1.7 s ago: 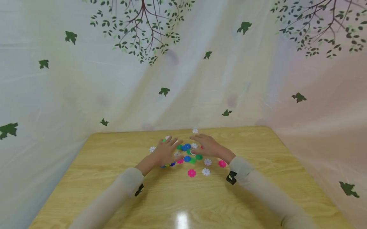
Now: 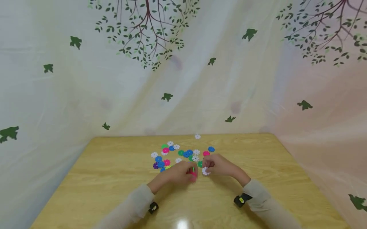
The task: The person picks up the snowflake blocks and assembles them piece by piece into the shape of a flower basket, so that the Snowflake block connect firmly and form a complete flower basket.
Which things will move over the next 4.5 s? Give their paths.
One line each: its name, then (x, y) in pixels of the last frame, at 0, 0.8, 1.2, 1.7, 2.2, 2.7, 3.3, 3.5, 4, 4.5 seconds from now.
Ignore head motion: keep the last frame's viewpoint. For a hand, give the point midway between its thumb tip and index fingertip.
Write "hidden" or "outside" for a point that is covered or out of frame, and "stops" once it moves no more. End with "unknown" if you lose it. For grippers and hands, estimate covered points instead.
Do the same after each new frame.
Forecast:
pink snowflake block: (194, 174) (185, 145) (185, 145) (187, 147) (184, 146) (181, 141) stops
white snowflake block: (205, 171) (192, 142) (191, 143) (191, 145) (188, 144) (187, 142) (185, 144) stops
pale lilac snowflake block: (210, 169) (210, 169) (210, 169) (210, 169) (210, 169) (210, 169) (209, 168) (202, 155) (188, 139) (187, 140)
left hand: (196, 175) (187, 142) (187, 143) (189, 145) (186, 143) (185, 140) stops
right hand: (206, 169) (193, 142) (192, 142) (192, 143) (189, 142) (205, 161) (210, 167) (202, 154) (189, 138) (188, 139)

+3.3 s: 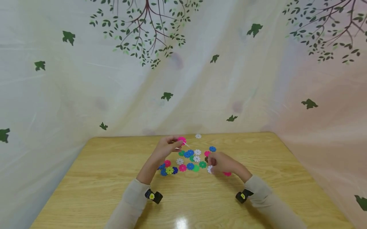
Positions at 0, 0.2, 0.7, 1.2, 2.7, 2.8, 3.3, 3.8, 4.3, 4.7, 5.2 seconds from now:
white snowflake block: (186, 144) (185, 144) (185, 144) (186, 145) (180, 144) (180, 144) (176, 146) (177, 149) (177, 150) (178, 148) (179, 146)
pale lilac snowflake block: (210, 169) (203, 156) (189, 139) (188, 141) (178, 147) (177, 148) (174, 149) (174, 150) (175, 151) (175, 149) (177, 147)
pink snowflake block: (227, 174) (227, 174) (227, 174) (227, 174) (227, 174) (227, 174) (227, 174) (227, 174) (210, 159) (192, 144) (184, 141)
right hand: (211, 168) (203, 155) (190, 139) (189, 140) (182, 146) (183, 146) (209, 160) (230, 174) (209, 157) (192, 143) (186, 141)

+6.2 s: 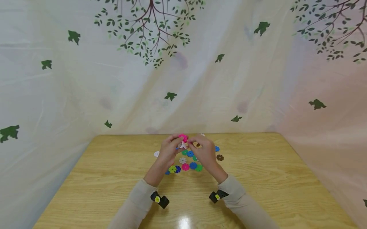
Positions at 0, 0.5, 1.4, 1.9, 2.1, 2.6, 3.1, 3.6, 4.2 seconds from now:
pink snowflake block: (183, 138) (184, 138) (183, 133) (180, 133) (177, 133) (177, 134) (177, 135) stops
pink snowflake block: (187, 141) (187, 140) (190, 140) (183, 139) (180, 139) (177, 140) stops
dark green snowflake block: (205, 165) (205, 165) (205, 165) (205, 165) (205, 165) (205, 165) (203, 162) (184, 137) (183, 137)
left hand: (185, 136) (186, 136) (188, 133) (182, 131) (180, 130) (178, 130) (178, 131) (179, 130) (182, 131)
right hand: (188, 142) (188, 142) (186, 141) (188, 139) (193, 146) (206, 165) (204, 159) (187, 137) (185, 139)

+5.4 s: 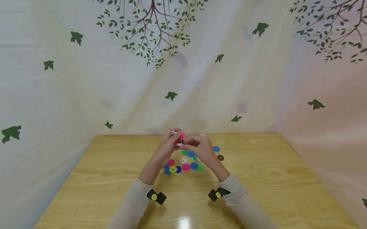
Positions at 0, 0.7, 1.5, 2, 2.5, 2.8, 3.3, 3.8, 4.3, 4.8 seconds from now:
blue snowflake block: (194, 166) (193, 166) (188, 141) (187, 140) (186, 138) (186, 138) (186, 138) (187, 139) (183, 139) (179, 143)
right hand: (183, 145) (193, 166) (189, 140) (189, 140) (188, 139) (189, 139) (189, 139) (188, 140) (185, 140) (185, 148)

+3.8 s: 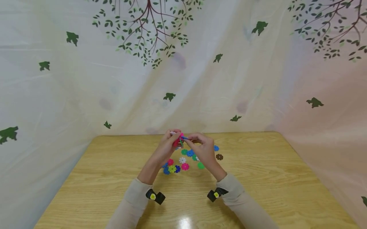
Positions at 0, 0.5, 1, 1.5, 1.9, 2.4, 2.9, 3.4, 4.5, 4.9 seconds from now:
dark green snowflake block: (181, 143) (178, 141) (174, 143) (172, 144) stops
blue snowflake block: (185, 139) (181, 139) (177, 143) stops
light green snowflake block: (201, 165) (201, 165) (201, 165) (201, 165) (200, 167) (194, 158) (184, 137) (183, 138) stops
right hand: (186, 140) (183, 140) (183, 148) (198, 162) (201, 167) (194, 155) (188, 136) (186, 138) (186, 141) (185, 142)

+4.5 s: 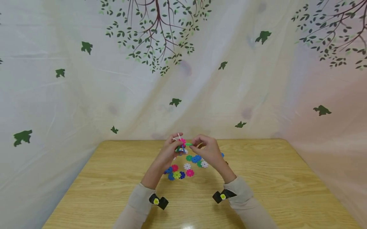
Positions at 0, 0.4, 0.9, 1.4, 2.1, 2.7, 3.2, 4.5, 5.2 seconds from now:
pink snowflake block: (214, 161) (214, 161) (214, 161) (214, 161) (214, 161) (214, 161) (215, 160) (191, 141) (190, 144)
right hand: (191, 146) (191, 146) (190, 145) (190, 146) (190, 146) (207, 156) (216, 161) (194, 141) (193, 145)

